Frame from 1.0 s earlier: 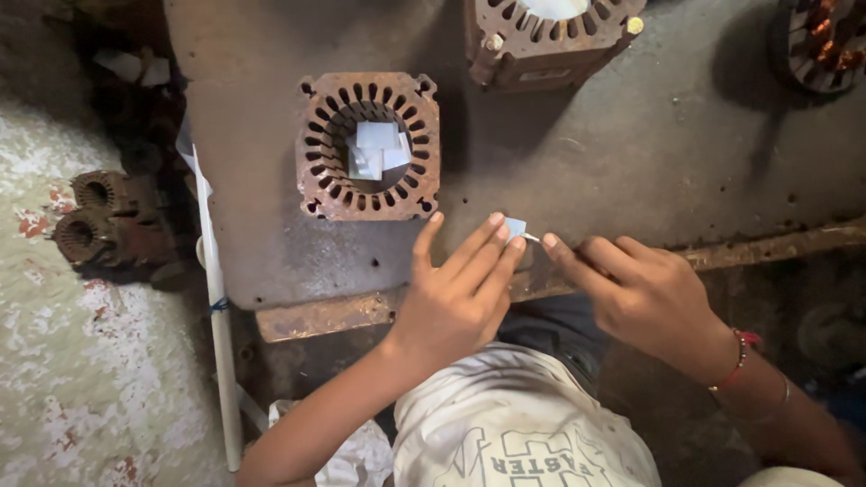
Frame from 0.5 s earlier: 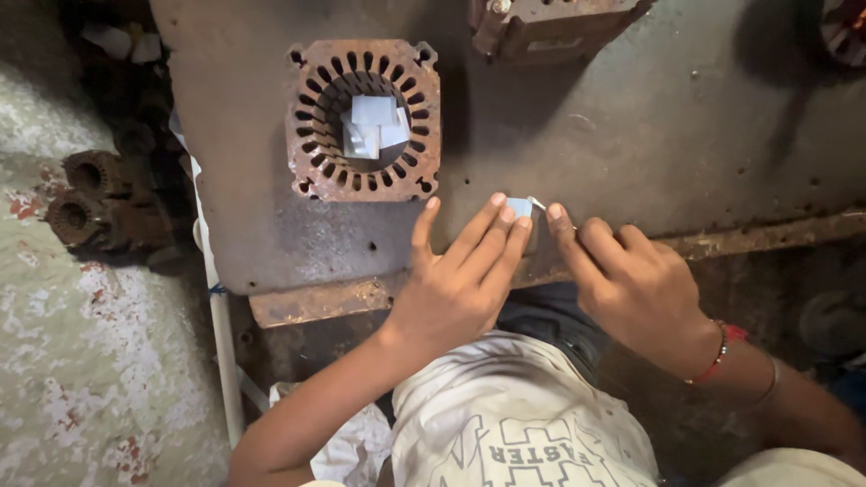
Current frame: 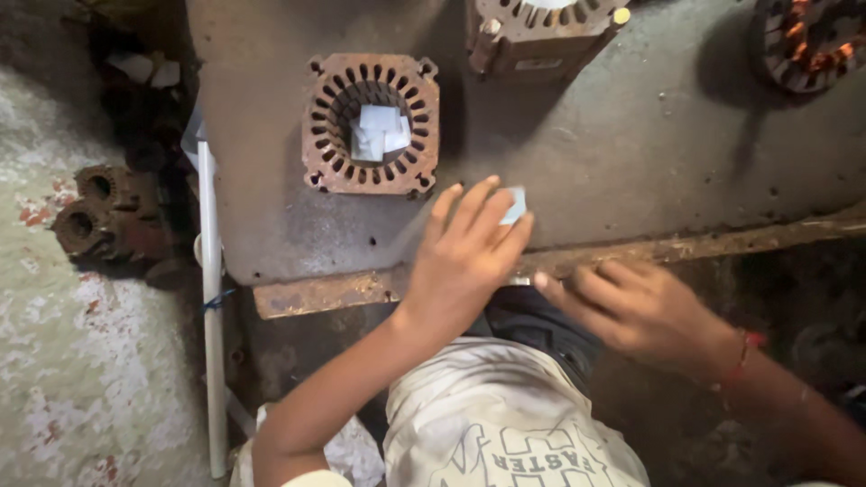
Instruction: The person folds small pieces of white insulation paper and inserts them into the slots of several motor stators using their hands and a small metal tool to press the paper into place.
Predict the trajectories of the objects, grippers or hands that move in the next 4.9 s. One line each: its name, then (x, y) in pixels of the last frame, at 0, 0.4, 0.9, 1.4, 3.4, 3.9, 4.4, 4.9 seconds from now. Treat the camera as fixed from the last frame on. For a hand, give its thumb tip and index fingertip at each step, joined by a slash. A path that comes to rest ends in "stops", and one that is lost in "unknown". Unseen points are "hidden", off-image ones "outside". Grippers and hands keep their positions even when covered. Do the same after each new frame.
small thin metal tool: (522, 280) (547, 218) (532, 207) (527, 204) (601, 201) stops
small white insulation paper piece: (511, 206) (518, 233) (499, 216) (502, 210) hidden hidden hidden hidden
bunch of white insulation papers: hidden hidden hidden hidden hidden (533, 144) (517, 106) (519, 119)
left hand: (501, 236)/(510, 209) (492, 249)/(506, 208) (497, 252)/(511, 221) (493, 255)/(507, 219) outside (502, 139)/(520, 109) (510, 152)/(513, 131) (526, 217)/(542, 184)
right hand: (590, 302)/(548, 266) (607, 256)/(566, 220) (594, 240)/(549, 204) (586, 245)/(541, 206) (627, 226)/(614, 208) stops

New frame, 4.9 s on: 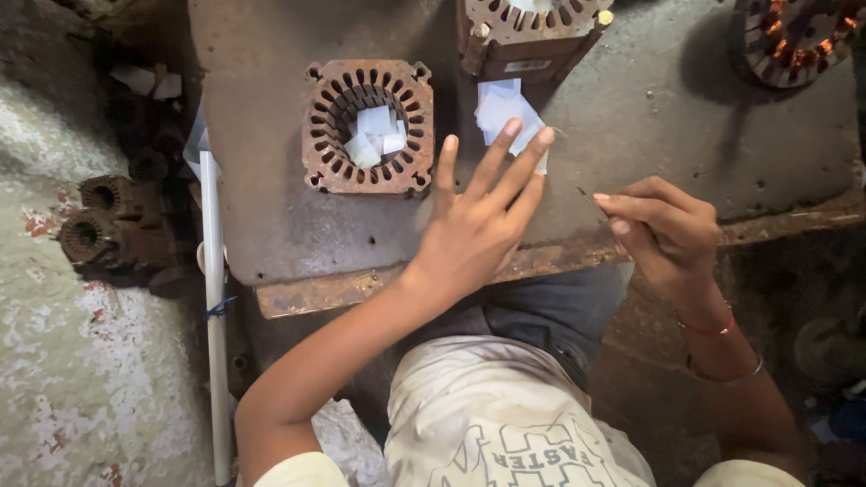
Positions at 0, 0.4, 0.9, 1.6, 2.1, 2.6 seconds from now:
small thin metal tool: (586, 193) (585, 194) (562, 203) (533, 204) (530, 218) (572, 243)
small white insulation paper piece: (537, 161) (527, 161) (502, 199) (507, 202) (495, 196) (508, 206)
left hand: (518, 210)/(532, 178) (534, 222)/(536, 175) (509, 251)/(508, 206) (509, 249)/(515, 215) (511, 244)/(515, 192) (492, 225)/(498, 208)
right hand: (615, 216)/(601, 198) (613, 215)/(601, 198) (597, 214)/(585, 198) (591, 250)/(546, 204) (591, 260)/(551, 212) (623, 265)/(590, 238)

